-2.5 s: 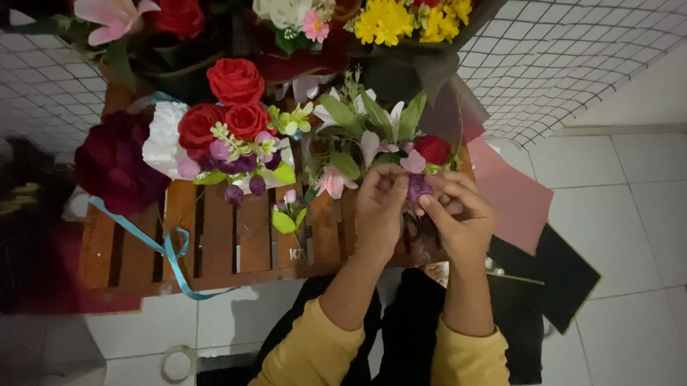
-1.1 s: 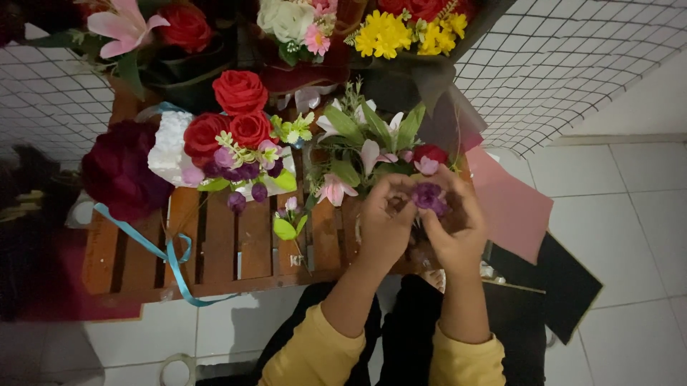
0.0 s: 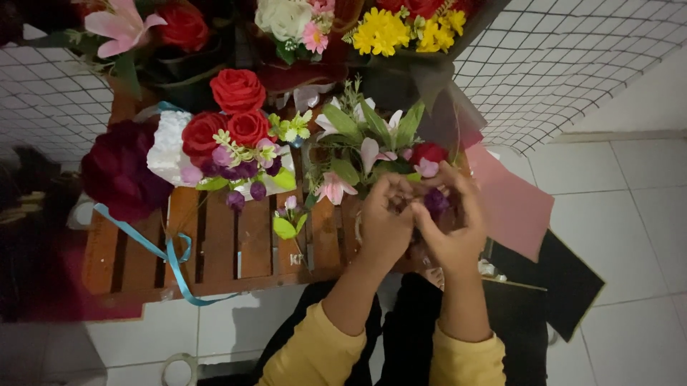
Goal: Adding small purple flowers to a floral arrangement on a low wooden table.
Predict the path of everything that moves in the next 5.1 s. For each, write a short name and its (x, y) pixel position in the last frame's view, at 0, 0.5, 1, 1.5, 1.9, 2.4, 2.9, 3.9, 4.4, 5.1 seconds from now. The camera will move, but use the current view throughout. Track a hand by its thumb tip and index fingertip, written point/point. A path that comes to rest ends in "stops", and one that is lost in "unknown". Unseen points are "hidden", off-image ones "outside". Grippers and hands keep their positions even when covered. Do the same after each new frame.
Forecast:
purple and pink flower sprig with green leaves: (433, 193) (428, 189) (415, 184) (412, 185) (412, 187) (409, 185) (410, 188) (411, 188) stops
left hand: (414, 198)/(411, 191) (412, 193)/(401, 184) (406, 189)/(395, 179) (414, 198)/(402, 172) (414, 197)/(404, 171) (429, 197)/(408, 177) (414, 192)/(404, 180) (417, 187)/(415, 184) (419, 188)/(419, 182) (419, 196)/(415, 178)
right hand: (410, 200)/(443, 165) (444, 196)/(460, 171) (438, 196)/(441, 183) (424, 195)/(434, 188) (437, 191)/(433, 182) (436, 192)/(434, 188) (434, 193)/(430, 184) (426, 195)/(442, 192) (431, 196)/(430, 185) (435, 186)/(438, 196)

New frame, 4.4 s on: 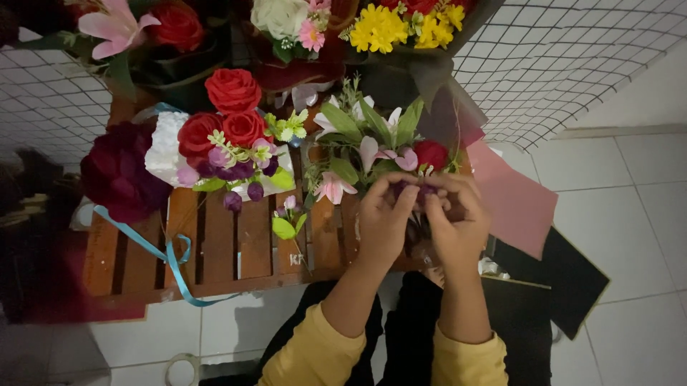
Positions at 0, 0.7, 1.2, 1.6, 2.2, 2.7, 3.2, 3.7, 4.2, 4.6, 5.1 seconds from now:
purple and pink flower sprig with green leaves: (412, 189) (415, 186) (412, 186) (410, 186) (405, 183) (409, 185) (412, 185) (412, 185) (415, 186) (422, 186) (428, 148)
left hand: (418, 187)/(418, 181) (418, 195)/(414, 177) (412, 192)/(407, 176) (411, 193)/(405, 176) (410, 190)/(403, 175) (421, 194)/(404, 176) (413, 192)/(402, 176) (419, 196)/(407, 179) (418, 191)/(408, 176) (417, 194)/(408, 173) (229, 216)/(199, 202)
right hand: (431, 194)/(429, 183) (434, 185)/(437, 195) (437, 181)/(443, 176) (439, 185)/(433, 196) (418, 198)/(423, 191) (415, 198)/(420, 182) (427, 197)/(430, 180) (429, 188)/(443, 174) (460, 178)/(466, 184) (414, 204)/(419, 217) (378, 169)/(371, 171)

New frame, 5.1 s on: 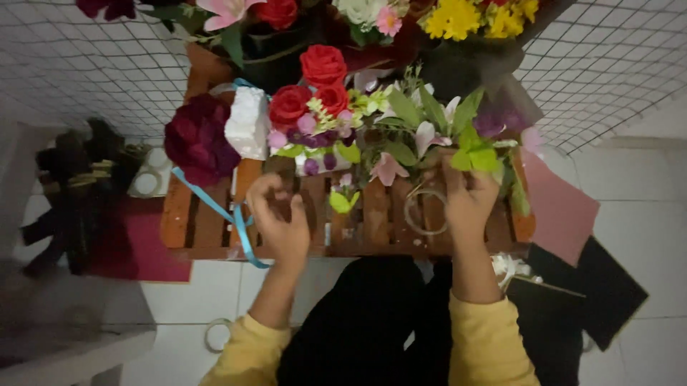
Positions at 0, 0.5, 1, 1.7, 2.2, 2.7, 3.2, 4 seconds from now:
purple and pink flower sprig with green leaves: (492, 139) (416, 132) (398, 133) (394, 143) (383, 149) (383, 150) (376, 154) (407, 113)
left hand: (300, 194)/(280, 179) (318, 183)/(294, 152) (313, 174)/(306, 147) stops
right hand: (441, 158)/(434, 159) (383, 150)/(379, 138) (379, 151)/(363, 144) (381, 162)/(367, 152) (373, 161)/(369, 161) (363, 158)/(367, 167) (363, 168)/(363, 156) (380, 139)/(374, 142)

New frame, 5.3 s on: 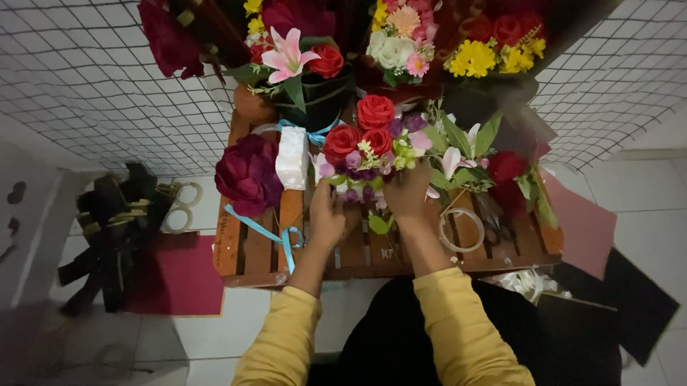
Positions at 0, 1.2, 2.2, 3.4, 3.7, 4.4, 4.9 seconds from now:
purple and pink flower sprig with green leaves: (409, 136) (420, 128) stops
small purple bud sprig with light green leaves: (380, 218) (380, 218) (380, 218) (490, 167) (485, 177) (474, 171) (467, 175)
left hand: (339, 194)/(341, 179) (338, 197)/(332, 171) (342, 255)/(338, 237) (482, 187)/(488, 171) (490, 183)/(495, 165) (500, 180)/(495, 170) (486, 180)/(474, 178)
right hand: (391, 161)/(385, 156) (417, 187)/(417, 178) (403, 248)/(401, 245) (497, 183)/(502, 179) (497, 187)/(493, 187) (489, 183)/(483, 183) (492, 183)/(476, 196)

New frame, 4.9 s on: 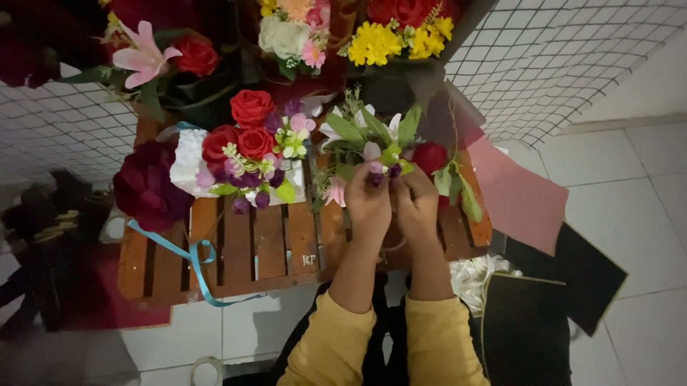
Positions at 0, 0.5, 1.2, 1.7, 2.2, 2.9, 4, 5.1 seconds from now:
small purple bud sprig with light green leaves: (386, 166) (371, 172) (375, 180) (367, 171) (368, 172) (366, 169) (389, 166) (394, 177)
left hand: (395, 174)/(382, 173) (384, 171)/(382, 172) (380, 174)/(380, 162) (377, 166)/(381, 173) (378, 172)/(371, 172) (374, 171)/(369, 172) (392, 180)/(390, 177) (403, 191)/(400, 190)
right hand: (404, 175)/(390, 191) (392, 169)/(390, 161) (388, 177)/(385, 170) (399, 170)/(399, 162) (411, 166)/(418, 160) (402, 172)/(403, 170) (417, 166)/(414, 173) (422, 170)/(420, 164)

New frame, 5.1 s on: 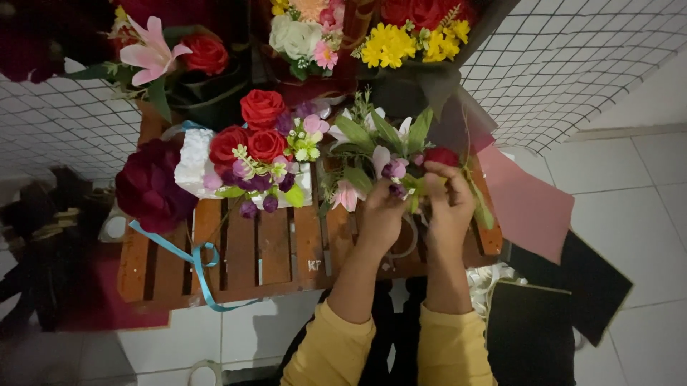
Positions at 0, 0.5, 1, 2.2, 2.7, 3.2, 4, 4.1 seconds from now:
small purple bud sprig with light green leaves: (400, 180) (392, 179) (400, 177) (386, 181) (381, 179) (400, 188) (382, 180) (384, 177)
left hand: (410, 196)/(407, 194) (400, 188)/(390, 168) (400, 193)/(396, 179) (392, 188)/(398, 176) (405, 188)/(387, 172) (402, 186)/(393, 175) (378, 178)/(367, 192) (394, 182)/(385, 190)
right hand: (431, 175)/(428, 168) (412, 189)/(407, 172) (419, 178)/(411, 186) (406, 192)/(417, 162) (393, 194)/(406, 168) (407, 179)/(404, 186) (401, 184)/(408, 165) (400, 183)/(399, 176)

